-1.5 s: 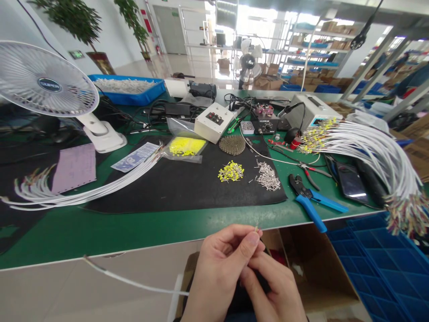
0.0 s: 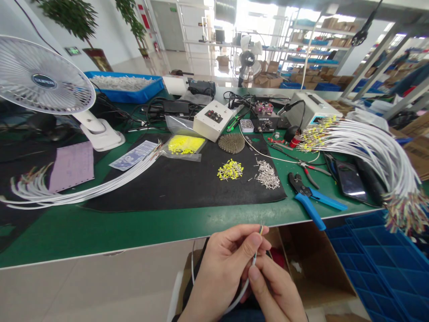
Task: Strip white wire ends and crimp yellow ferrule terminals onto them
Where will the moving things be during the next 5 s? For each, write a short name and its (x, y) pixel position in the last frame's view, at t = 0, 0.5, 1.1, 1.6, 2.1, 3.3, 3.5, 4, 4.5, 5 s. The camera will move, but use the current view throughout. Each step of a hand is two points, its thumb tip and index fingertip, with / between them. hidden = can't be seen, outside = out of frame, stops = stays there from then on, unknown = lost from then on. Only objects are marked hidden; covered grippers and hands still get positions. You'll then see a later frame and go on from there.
white multi-core cable: (227, 310) (193, 296) (198, 299) (231, 318) (234, 321) (217, 266) (228, 264) (261, 262) (281, 265) (275, 266)
red-handled wire cutters: (308, 168) (308, 168) (308, 168) (308, 168) (308, 168) (311, 168) (321, 167) (418, 288) (390, 303) (391, 309)
left hand: (259, 234)/(264, 230) (260, 234)/(267, 227) (260, 234)/(267, 237) (260, 232)/(265, 234) (262, 234)/(266, 239) (278, 233)/(279, 240) (297, 234)/(296, 245) (346, 254)/(342, 271) (368, 274)/(363, 288) (367, 282)/(363, 297)
right hand: (250, 271)/(244, 290) (249, 270)/(240, 273) (251, 267)/(238, 257) (252, 270)/(238, 280) (254, 273)/(241, 292) (306, 172)/(312, 170) (317, 168)/(322, 167) (428, 294)/(405, 285) (399, 312)/outside (391, 314)/outside

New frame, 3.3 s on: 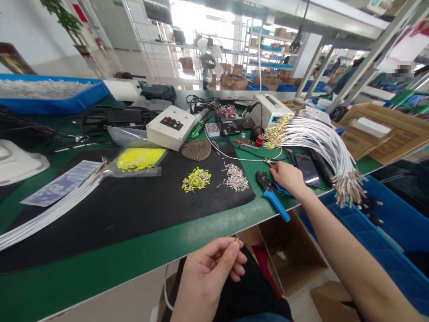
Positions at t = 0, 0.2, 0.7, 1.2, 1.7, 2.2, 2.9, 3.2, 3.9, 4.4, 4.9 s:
white multi-core cable: (170, 306) (185, 298) (224, 281) (246, 276) (242, 277) (239, 279) (239, 279) (238, 278) (241, 278) stops
red-handled wire cutters: (274, 165) (282, 163) (372, 252) (370, 266) (369, 271) (365, 273) (360, 276) (364, 275) (369, 275) stops
left hand: (240, 243)/(245, 248) (258, 238)/(261, 248) (304, 244)/(303, 260) (323, 256)/(322, 270) (323, 263)/(323, 278) (323, 264)/(321, 279) (322, 265)/(319, 280) (322, 264)/(320, 276) (327, 263)/(326, 275) stops
right hand: (271, 170)/(276, 167) (278, 165)/(283, 163) (365, 259)/(350, 256) (348, 282)/(341, 295) (343, 286)/(339, 301) (338, 287)/(339, 306) (330, 290)/(334, 303) (331, 288)/(340, 309) (337, 285)/(337, 307) (336, 285)/(341, 309) (338, 287)/(343, 311)

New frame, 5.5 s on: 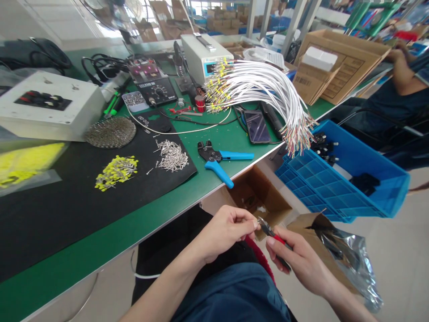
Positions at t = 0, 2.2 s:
red-handled wire cutters: (276, 237) (208, 133)
left hand: (260, 225)/(260, 234) outside
right hand: (269, 238)/(274, 256) (203, 140)/(209, 137)

